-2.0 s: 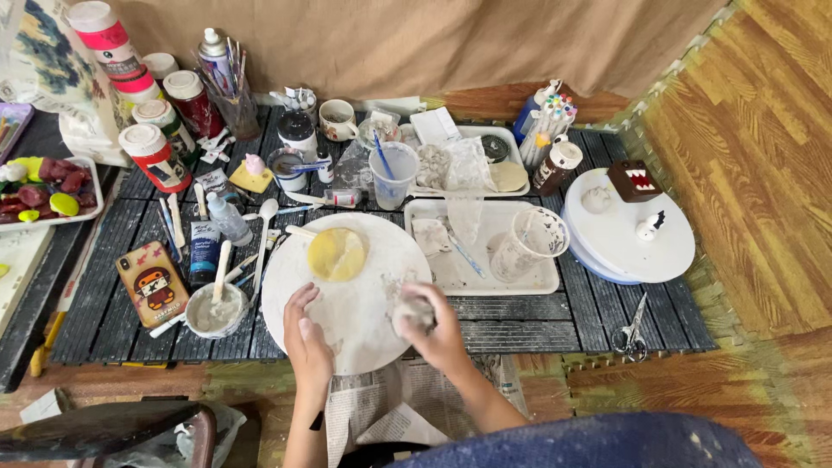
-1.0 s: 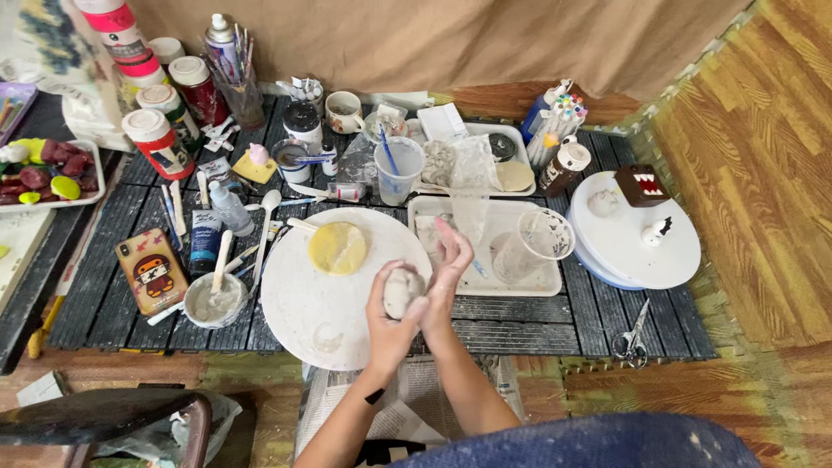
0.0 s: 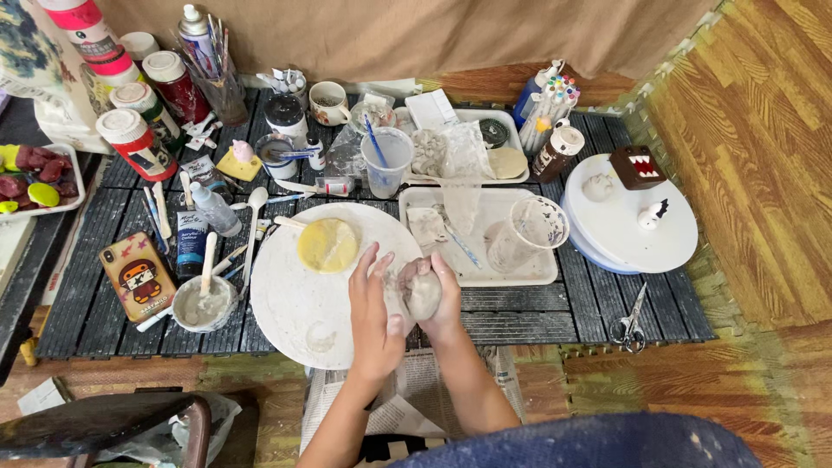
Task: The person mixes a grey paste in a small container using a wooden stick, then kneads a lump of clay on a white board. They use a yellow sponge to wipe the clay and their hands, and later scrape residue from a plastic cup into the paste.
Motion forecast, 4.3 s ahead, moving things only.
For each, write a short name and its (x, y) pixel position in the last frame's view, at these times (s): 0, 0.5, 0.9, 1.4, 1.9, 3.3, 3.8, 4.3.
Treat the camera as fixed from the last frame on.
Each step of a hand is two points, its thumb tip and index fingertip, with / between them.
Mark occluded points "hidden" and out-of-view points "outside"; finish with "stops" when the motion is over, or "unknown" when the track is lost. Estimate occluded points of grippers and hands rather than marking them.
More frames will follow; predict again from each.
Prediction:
lump of grey clay: (421, 292) (427, 319) (429, 304) (374, 279) (383, 279) (389, 279) (379, 276) (377, 295)
left hand: (400, 308)/(388, 255) (449, 341)/(448, 285) (401, 293)/(401, 247) (389, 276)/(362, 256) (394, 300)/(372, 256) (382, 290)/(371, 264) (368, 290)/(360, 269) (361, 294)/(353, 266)
right hand: (440, 253)/(425, 271) (465, 252)/(431, 221) (458, 344)/(462, 233) (409, 278)/(414, 227) (396, 294)/(384, 258) (406, 272)/(400, 260) (401, 275)/(405, 240) (405, 271)/(385, 275)

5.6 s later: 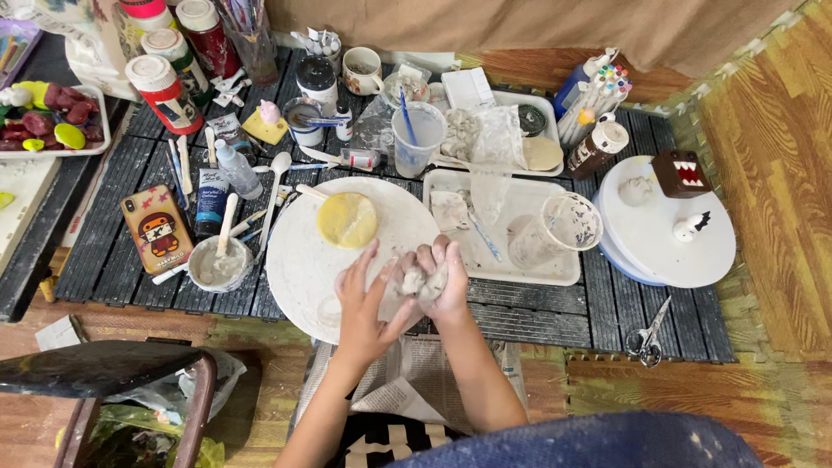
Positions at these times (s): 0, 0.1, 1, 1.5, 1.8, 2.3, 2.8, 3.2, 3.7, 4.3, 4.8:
lump of grey clay: (422, 281) (420, 288) (385, 274) (397, 272) (395, 282) (388, 273) (388, 279) (320, 268) (331, 252) (355, 268) (369, 280)
round yellow sponge: (347, 220) (347, 220) (347, 220) (347, 220) (347, 220) (347, 220) (347, 220) (348, 219) (397, 216) (418, 237) (427, 252)
left hand: (413, 304)/(394, 258) (422, 310)/(399, 258) (383, 274)/(376, 260) (397, 293)/(379, 264) (385, 294)/(376, 273) (389, 288)/(372, 257) (372, 277)/(372, 274) (289, 278)/(304, 261) (319, 276)/(320, 249) (336, 280)/(345, 252) (345, 286)/(369, 267)
right hand: (458, 244)/(440, 261) (452, 248)/(436, 268) (389, 292)/(399, 251) (412, 275)/(415, 250) (412, 269)/(409, 256) (384, 301)/(394, 250) (391, 272)/(390, 256) (368, 219)/(376, 196) (406, 208)/(413, 191) (444, 252)/(434, 207) (452, 233)/(449, 214)

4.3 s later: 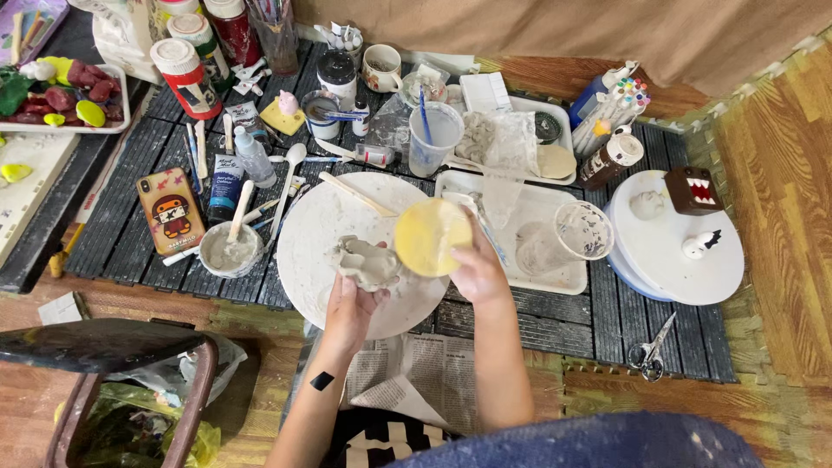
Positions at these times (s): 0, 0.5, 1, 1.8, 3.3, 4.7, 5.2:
lump of grey clay: (368, 264) (379, 277) (381, 286) (373, 281) (378, 271) (379, 268) (384, 268)
round yellow sponge: (433, 237) (442, 252) (398, 251) (398, 246) (412, 230) (436, 195) (383, 166)
left hand: (348, 274)/(359, 247) (356, 281)/(380, 264) (360, 289)/(364, 262) (363, 284)/(367, 259) (367, 280)/(368, 251) stops
right hand: (458, 253)/(451, 208) (468, 235)/(467, 216) (413, 207)/(393, 230) (391, 239)/(388, 227) (433, 193)/(415, 227) (427, 200)/(430, 185) (385, 172)/(386, 156)

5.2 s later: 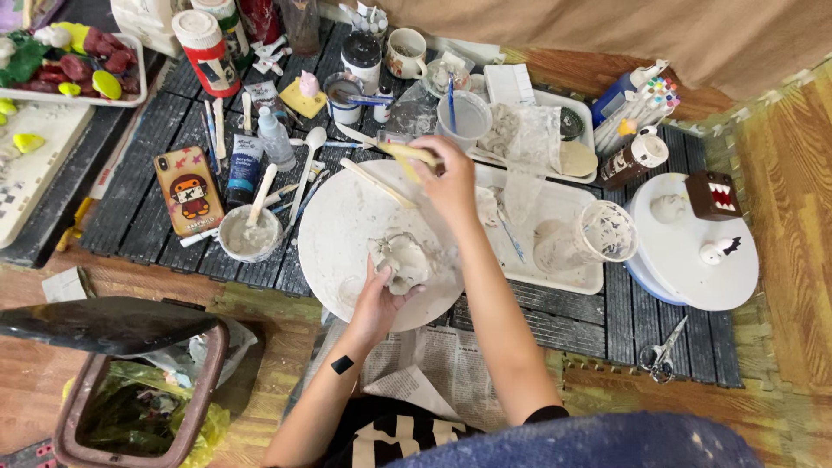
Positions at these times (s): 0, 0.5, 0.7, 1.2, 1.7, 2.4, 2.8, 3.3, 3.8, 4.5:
lump of grey clay: (403, 261) (400, 259) (413, 260) (402, 236) (406, 228) stops
clay-smeared clear plastic cup: (593, 237) (593, 237) (593, 237) (600, 246) (497, 270) (477, 260) (477, 268) (473, 257) (487, 261) (483, 265)
left hand: (386, 267)/(383, 241) (378, 263)/(385, 238) (413, 277)/(395, 241) (387, 226)/(366, 223) (483, 307)/(470, 231) (487, 293)/(471, 233) (485, 291)/(470, 236) (490, 294)/(466, 225) (500, 307)/(471, 224) (499, 302)/(481, 236)
right hand: (411, 164)/(415, 148) (410, 230)/(403, 209) (465, 282)/(477, 258) (570, 260)/(624, 245) (470, 287)/(529, 244) (445, 288)/(497, 233) (441, 284)/(494, 233) (458, 296)/(505, 227) (479, 303)/(507, 226) (457, 291)/(496, 223)

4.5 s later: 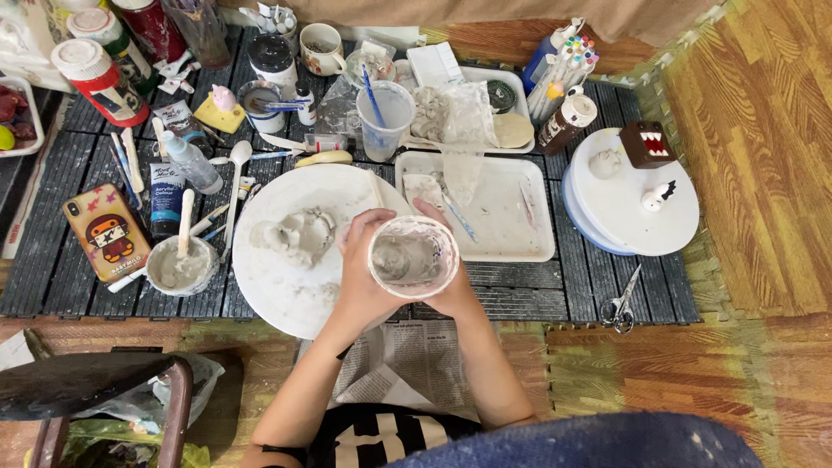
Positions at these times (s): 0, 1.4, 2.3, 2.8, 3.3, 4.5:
clay-smeared clear plastic cup: (411, 256) (406, 252) (411, 250) (406, 244) stops
left hand: (435, 289)/(405, 228) (432, 293)/(390, 217) (414, 288)/(400, 229) (429, 284)/(390, 210) (425, 275)/(391, 213) (424, 279)/(387, 217)
right hand: (395, 286)/(422, 210) (398, 296)/(410, 213) (408, 288)/(421, 224) (394, 282)/(420, 207) (386, 284)/(435, 208) (388, 283)/(411, 231)

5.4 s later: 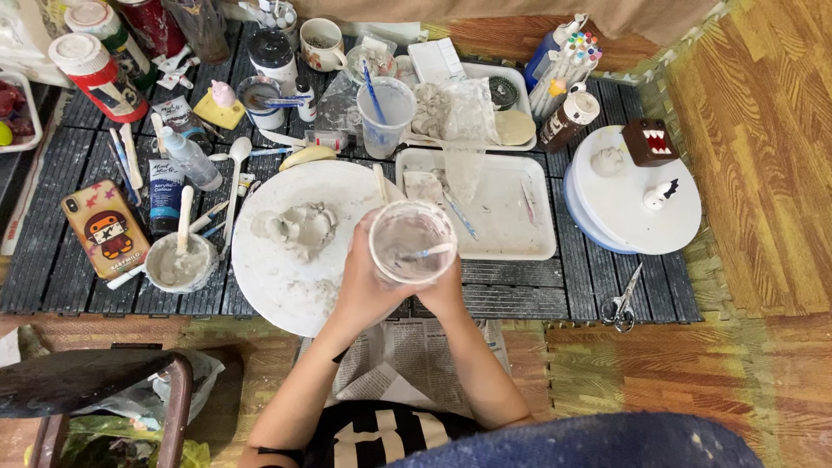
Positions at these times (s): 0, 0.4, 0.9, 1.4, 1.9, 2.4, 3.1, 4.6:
clay-smeared clear plastic cup: (411, 244) (405, 236) (396, 227) (406, 222) (394, 221) (399, 216) (404, 225) (405, 268)
left hand: (427, 276)/(382, 209) (426, 270)/(389, 210) (424, 263)/(384, 205) (423, 261)/(380, 208) (388, 260)/(380, 248) (395, 250)/(386, 237) (396, 263)/(387, 240) (386, 294)/(357, 239)
right hand: (391, 268)/(413, 226) (391, 280)/(409, 230) (399, 272)/(454, 204) (413, 247)/(422, 248) (412, 256)/(422, 247) (415, 244)/(430, 242) (414, 256)/(427, 252) (387, 289)/(428, 232)

